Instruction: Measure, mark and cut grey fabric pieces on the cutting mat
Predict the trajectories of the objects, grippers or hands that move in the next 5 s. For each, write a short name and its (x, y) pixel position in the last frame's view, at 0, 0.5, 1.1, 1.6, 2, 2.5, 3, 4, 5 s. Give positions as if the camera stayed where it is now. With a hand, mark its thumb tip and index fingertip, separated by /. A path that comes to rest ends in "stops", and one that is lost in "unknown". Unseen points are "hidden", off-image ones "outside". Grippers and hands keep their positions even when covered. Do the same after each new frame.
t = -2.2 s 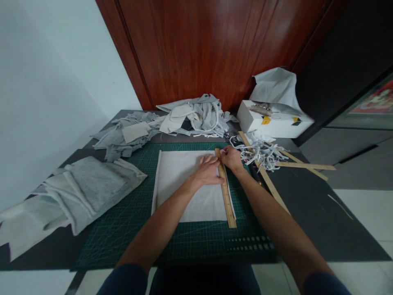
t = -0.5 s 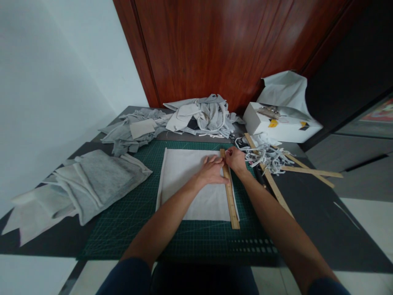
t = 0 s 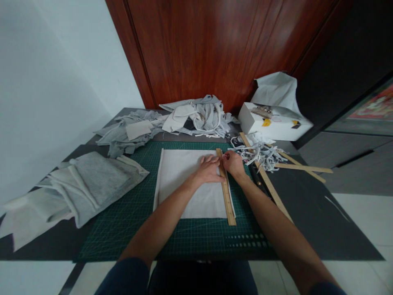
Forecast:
pink tailor's chalk: (225, 157) (228, 164) (229, 170) (230, 173) (232, 179) (235, 188) (237, 194) (240, 213) (241, 193)
left hand: (224, 181)/(224, 163) (224, 181)/(225, 163) (223, 179)/(224, 176) (228, 193)/(224, 178) (226, 192)/(225, 179) (227, 200)/(225, 186) stops
right hand: (225, 156)/(223, 157) (227, 163)/(225, 164) (228, 168)/(226, 168) (229, 172)/(227, 172) (231, 178)/(229, 178) (233, 186)/(231, 186) (234, 190)/(232, 191) (238, 209)/(237, 211) (241, 190)/(240, 189)

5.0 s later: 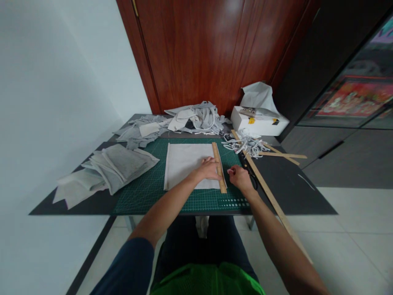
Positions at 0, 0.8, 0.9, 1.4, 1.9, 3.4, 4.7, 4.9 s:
short wooden ruler: (219, 167) (217, 167) (218, 167) (218, 167) (218, 168) (168, 171) stops
left hand: (221, 180)/(220, 168) (189, 167)/(191, 163) (183, 168)/(185, 164) (165, 169)/(169, 167) (163, 170)/(168, 166) (163, 171)/(168, 167) (170, 180)/(171, 167) (168, 179)/(170, 168)
right hand: (231, 171)/(230, 171) (218, 169)/(218, 168) (218, 169)/(219, 168) (219, 169)/(222, 166) (220, 170)/(222, 167) (174, 168)/(174, 167) (176, 170)/(171, 165) (174, 171)/(170, 165)

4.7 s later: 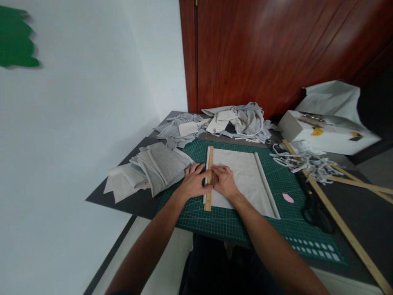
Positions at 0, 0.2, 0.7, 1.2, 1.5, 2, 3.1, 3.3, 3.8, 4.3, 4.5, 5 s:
left hand: (210, 187)/(211, 173) (208, 186)/(210, 173) (205, 183)/(206, 170) (204, 183)/(206, 170) (204, 183)/(205, 170) (203, 184)/(207, 170) (202, 184)/(207, 171) (202, 184)/(207, 171) (204, 185)/(206, 171) stops
right hand: (216, 177)/(210, 169) (214, 177)/(209, 169) (210, 178)/(207, 169) stops

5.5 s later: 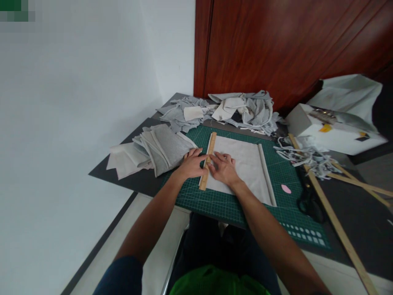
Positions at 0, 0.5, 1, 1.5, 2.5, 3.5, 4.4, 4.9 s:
pink tailor's chalk: (286, 188) (286, 188) hidden hidden (239, 156) (209, 139) (209, 136) (209, 134)
left hand: (205, 170)/(209, 157) (211, 164)/(213, 159) (263, 175)/(261, 176) (269, 180)/(269, 184) (238, 157)/(236, 153) (207, 139)/(208, 136) (204, 137)/(206, 136) (208, 133)/(209, 135)
right hand: (209, 165)/(209, 156) (237, 163)/(233, 158) (278, 183)/(276, 179) (282, 185)/(277, 184) (237, 156)/(236, 153) (207, 152)/(207, 142) (205, 154)/(207, 144) (206, 157)/(208, 146)

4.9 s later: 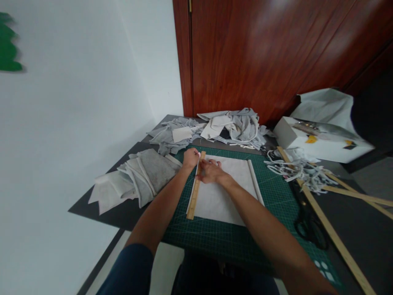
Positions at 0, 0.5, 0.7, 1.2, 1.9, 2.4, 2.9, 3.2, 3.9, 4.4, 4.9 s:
pink tailor's chalk: (199, 155) (199, 153) (200, 152) (199, 152) (199, 153) (199, 154) (199, 156) (198, 156) (198, 158) (197, 163) (197, 167)
left hand: (199, 154)/(200, 155) (199, 153)/(201, 153) (198, 153)/(202, 152) (199, 153)/(201, 153) (199, 152)/(200, 154) (198, 154)/(199, 156) (198, 156)/(199, 158) (196, 158)/(198, 159) (197, 160)/(199, 161) (196, 162)/(198, 164) (195, 168)/(198, 171)

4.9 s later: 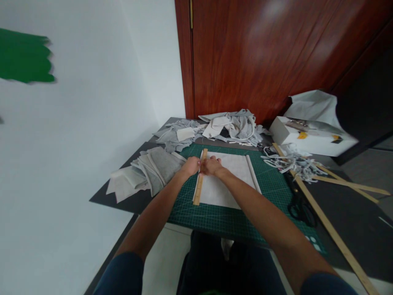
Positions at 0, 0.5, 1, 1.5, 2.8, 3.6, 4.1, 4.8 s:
pink tailor's chalk: (200, 162) (199, 164) (200, 167) (198, 171) (195, 184) (194, 192) (192, 197) (196, 184)
left hand: (198, 163)/(200, 166) (197, 166)/(200, 169) (198, 168)/(199, 172) (196, 173)/(198, 176) (193, 186)/(195, 190) (191, 194)/(193, 199) (192, 199)/(193, 204) (195, 186)/(197, 185)
right hand: (198, 176)/(202, 167) (200, 182)/(200, 169) (198, 179)/(202, 171) (199, 178)/(202, 175) (196, 189)/(201, 179) (197, 188)/(200, 181) (197, 188)/(200, 182) (198, 187)/(199, 177)

